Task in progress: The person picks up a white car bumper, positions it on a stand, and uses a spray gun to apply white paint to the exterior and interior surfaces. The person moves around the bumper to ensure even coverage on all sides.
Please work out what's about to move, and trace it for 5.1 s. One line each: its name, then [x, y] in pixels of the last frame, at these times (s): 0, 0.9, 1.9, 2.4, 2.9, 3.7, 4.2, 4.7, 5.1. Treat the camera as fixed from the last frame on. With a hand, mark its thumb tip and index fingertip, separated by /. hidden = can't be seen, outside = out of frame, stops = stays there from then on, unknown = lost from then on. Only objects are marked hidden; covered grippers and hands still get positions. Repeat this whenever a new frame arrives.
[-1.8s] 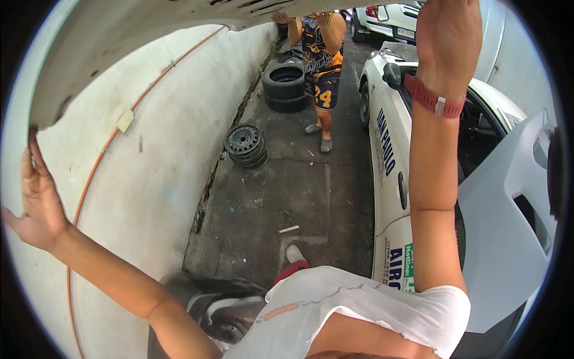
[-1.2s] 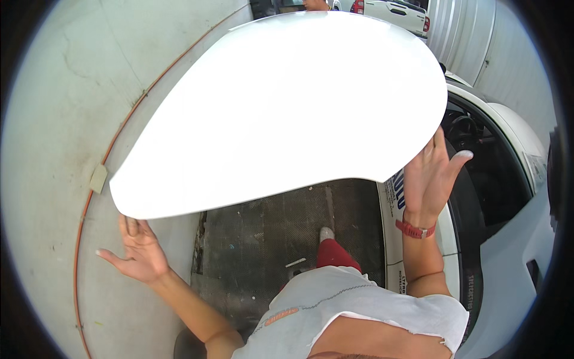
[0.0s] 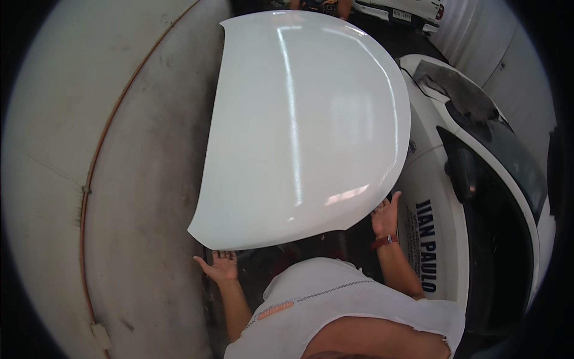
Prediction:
white car hood: [303, 121] [280, 104] [273, 124] [274, 125] [278, 126] [278, 127] [278, 127] [278, 114] [278, 114]
left hand: [194, 258]/[215, 244] [202, 195]/[220, 201] [211, 186]/[226, 194] [211, 186]/[226, 193] [212, 188]/[227, 195] [208, 190]/[223, 196] [212, 191]/[224, 205] [248, 220]/[247, 229] [241, 166]/[238, 171]
right hand: [401, 194]/[377, 194] [344, 142]/[331, 154] [323, 152]/[317, 167] [321, 150]/[315, 166] [335, 137]/[325, 147] [333, 137]/[324, 149] [331, 135]/[329, 148] [332, 174]/[339, 184] [320, 247]/[320, 261]

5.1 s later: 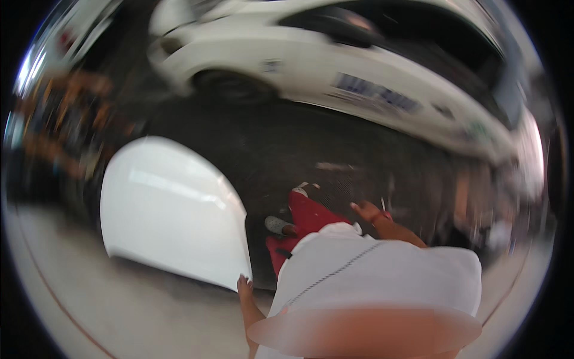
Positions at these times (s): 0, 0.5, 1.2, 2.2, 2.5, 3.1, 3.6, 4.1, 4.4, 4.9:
left hand: [240, 274]/[243, 276] [273, 183]/[269, 189] [380, 150]/[372, 146] [484, 165]/[479, 164] [499, 167]/[495, 167] [514, 178]/[512, 179] [517, 176]/[514, 177] [518, 173]/[515, 174] [520, 182]/[517, 183] [508, 184]/[507, 182]
right hand: [351, 205]/[360, 205] [381, 226]/[378, 232] [395, 237]/[384, 243] [468, 204]/[463, 210] [487, 201]/[483, 205] [486, 211]/[481, 212] [505, 205]/[501, 209] [501, 203]/[498, 207] [496, 209]/[493, 212] [504, 227]/[500, 231]

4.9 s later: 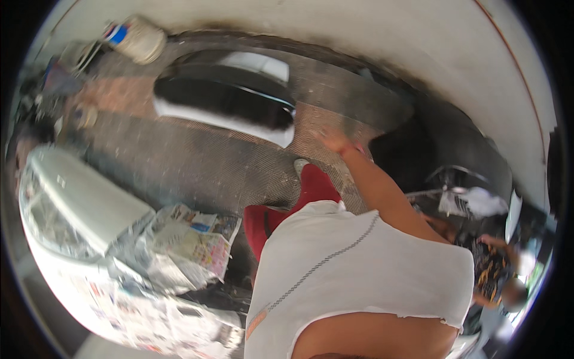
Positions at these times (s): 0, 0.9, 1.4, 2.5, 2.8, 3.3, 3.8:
black and grey trunk lid: [226, 94] [226, 94] [226, 94] [226, 94] [209, 94] [209, 96] [181, 89]
left hand: [262, 262]/[256, 261] [95, 160]/[99, 161] [100, 156]/[103, 160] [140, 74]/[144, 78] [167, 75]/[167, 77] [170, 70]/[166, 76] [127, 56]/[127, 69]
right hand: [314, 134]/[322, 126] [206, 110]/[224, 102] [149, 110]/[163, 110] [107, 127]/[113, 133] [93, 126]/[93, 130] [101, 108]/[104, 114] [101, 110]/[106, 117]

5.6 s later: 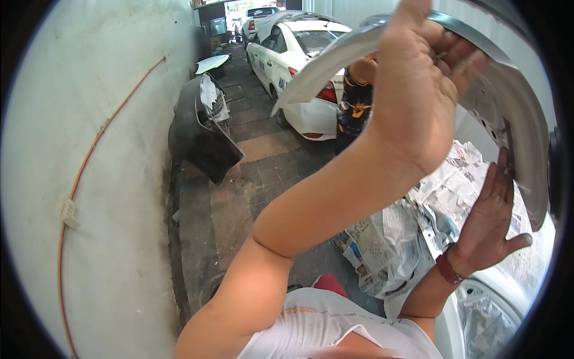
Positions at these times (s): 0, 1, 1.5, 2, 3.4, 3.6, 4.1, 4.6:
black and grey trunk lid: [466, 63] [435, 48] [435, 65] [447, 64] [490, 88] [497, 93] [522, 123] [538, 147]
left hand: outside/[477, 44] [355, 10]/[371, 19] [384, 27]/[394, 36] [412, 34]/[420, 41] [488, 90]/[489, 97] [497, 100]/[497, 108] [517, 127]/[517, 133] [533, 148]/[533, 153]
right hand: [536, 237]/[513, 162] [400, 48]/[414, 42] [407, 63]/[417, 52] [425, 58]/[434, 54] [484, 100]/[491, 106] [492, 109]/[498, 116] [514, 137]/[517, 144] [527, 167]/[529, 174]

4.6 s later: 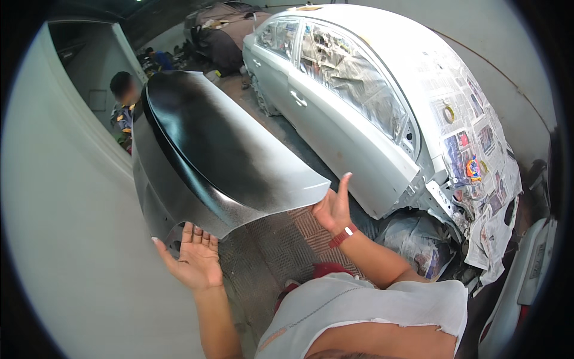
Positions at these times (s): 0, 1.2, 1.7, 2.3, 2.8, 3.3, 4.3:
black and grey trunk lid: [206, 144] [168, 97] [171, 87] [172, 81] [174, 86] stops
left hand: [153, 240]/[191, 226] [151, 131]/[163, 130] [156, 111]/[166, 111] [162, 97]/[170, 97] [166, 97]/[174, 96] [170, 96]/[177, 95] [165, 97]/[172, 98]
right hand: [352, 174]/[307, 176] [216, 95]/[215, 107] [206, 86]/[207, 94] [203, 81]/[206, 88] [207, 85]/[209, 91] [208, 83]/[210, 89] [199, 89]/[208, 94]

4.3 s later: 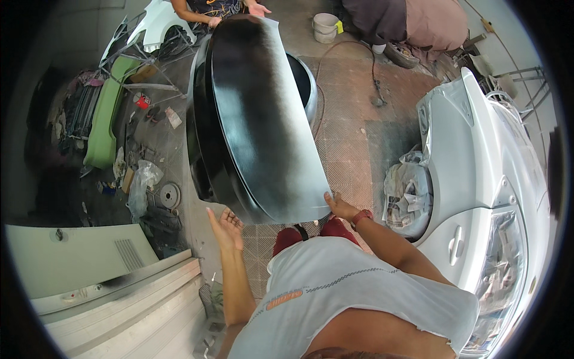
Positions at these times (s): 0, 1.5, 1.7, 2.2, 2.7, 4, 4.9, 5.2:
black and grey trunk lid: [251, 121] [257, 122] [256, 122] [260, 120] [266, 118] [252, 125] [262, 123] [261, 130]
left hand: [206, 209]/[231, 210] [211, 215]/[231, 218] [210, 217]/[230, 219] [208, 215]/[229, 216] [215, 214]/[237, 215] [224, 214]/[243, 214] [219, 202]/[238, 211] [220, 195]/[241, 206]
right hand: [324, 193]/[333, 194] [317, 206]/[329, 208] [317, 207]/[327, 210] [320, 206]/[331, 206] [323, 207]/[333, 211] [327, 196]/[329, 198] [333, 219]/[317, 215] [317, 230]/[300, 219]

